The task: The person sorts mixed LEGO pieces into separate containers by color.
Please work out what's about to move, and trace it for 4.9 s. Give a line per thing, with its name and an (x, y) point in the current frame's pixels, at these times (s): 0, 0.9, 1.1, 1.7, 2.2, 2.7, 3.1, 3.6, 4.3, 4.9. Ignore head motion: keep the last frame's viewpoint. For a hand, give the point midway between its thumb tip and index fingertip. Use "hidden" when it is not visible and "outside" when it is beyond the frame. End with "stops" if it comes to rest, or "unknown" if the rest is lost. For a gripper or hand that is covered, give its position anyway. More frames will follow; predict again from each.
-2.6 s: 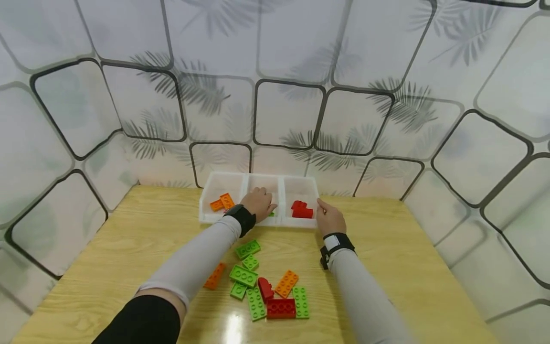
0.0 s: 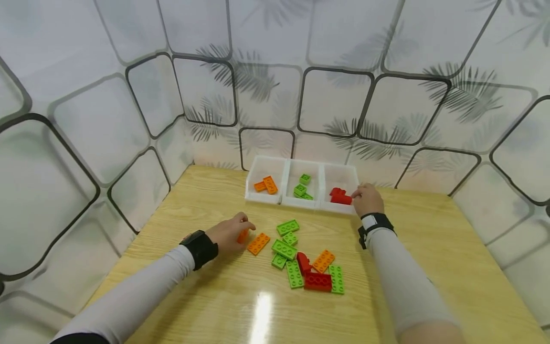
flat orange brick: (243, 236) (251, 225) hidden hidden hidden hidden (260, 193) stops
left hand: (251, 238) (257, 228) (261, 220) (273, 192) (283, 189) (275, 180) (251, 174) stops
right hand: (356, 196) (356, 198) (356, 198) (355, 200) (355, 200) (355, 199) (356, 200) (352, 195) (279, 227) (282, 227)

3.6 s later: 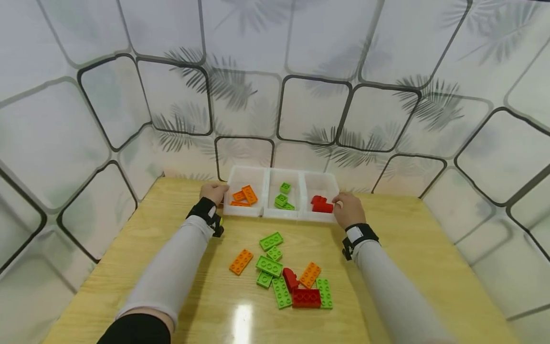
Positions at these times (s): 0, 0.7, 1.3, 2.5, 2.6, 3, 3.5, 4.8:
flat green brick: (271, 241) (268, 240) (270, 234) (275, 202) (275, 203) hidden hidden hidden
small green square brick: (274, 254) (274, 254) (274, 254) (274, 254) (274, 254) (274, 254) (274, 254) (288, 246)
right hand: (334, 202) (262, 241) (265, 240) (276, 195) (275, 195) (272, 190) (273, 190) (285, 252)

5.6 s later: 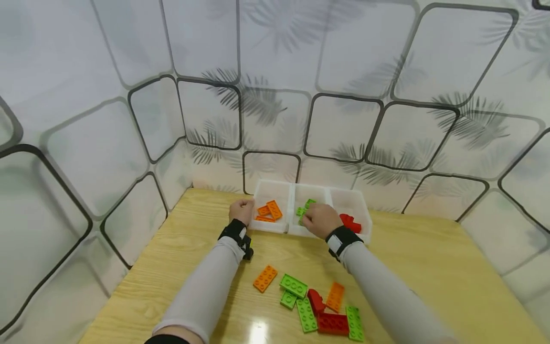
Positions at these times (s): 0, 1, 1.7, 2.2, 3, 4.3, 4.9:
rounded red brick: (315, 300) (315, 300) (315, 300) (317, 295) (324, 287) hidden hidden
right hand: (308, 222) (301, 203) (308, 229) (310, 293) (315, 289) (338, 218) (333, 202)

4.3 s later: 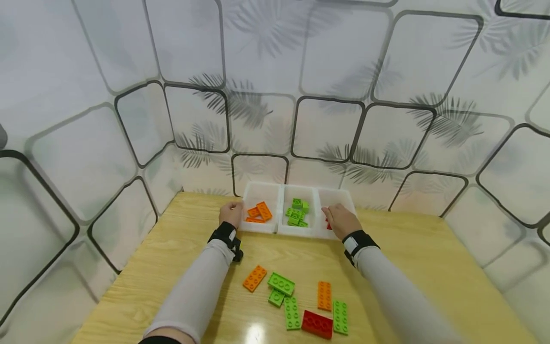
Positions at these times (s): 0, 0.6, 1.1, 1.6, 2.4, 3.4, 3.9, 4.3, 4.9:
flat orange brick: (324, 295) (324, 295) (324, 295) (324, 295) (317, 276) (315, 275) (296, 260) hidden hidden
right hand: (325, 216) (321, 202) (320, 206) (313, 250) (311, 279) (312, 277) (292, 261) (261, 220) (249, 213)

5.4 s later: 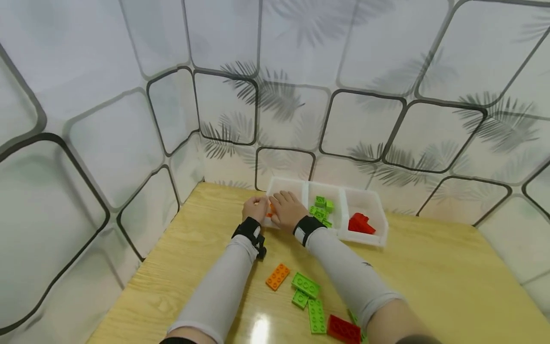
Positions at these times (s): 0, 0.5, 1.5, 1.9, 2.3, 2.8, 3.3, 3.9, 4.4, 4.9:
flat green brick: (306, 285) (306, 285) (310, 280) (317, 276) hidden hidden hidden hidden hidden hidden
flat green brick: (301, 298) (301, 298) (301, 298) (301, 298) (301, 298) (301, 298) (301, 298) (301, 298) (301, 298) (311, 293)
right hand: (272, 205) (287, 228) (303, 280) (316, 276) (325, 270) (324, 230) (318, 220) (323, 213) (318, 222) (299, 292)

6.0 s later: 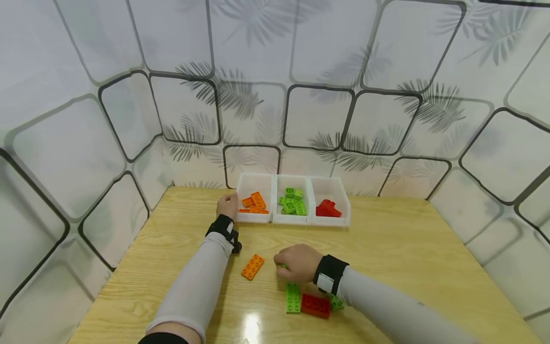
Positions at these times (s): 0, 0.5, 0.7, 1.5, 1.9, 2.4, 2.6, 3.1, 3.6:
flat green brick: (335, 301) (335, 301) (335, 301) (335, 301) (335, 301) (335, 301) (335, 301) (335, 301) (331, 287)
right hand: (280, 268) (283, 251) (286, 235) (280, 200) (278, 196) (282, 197) (286, 201) (311, 258) (321, 284)

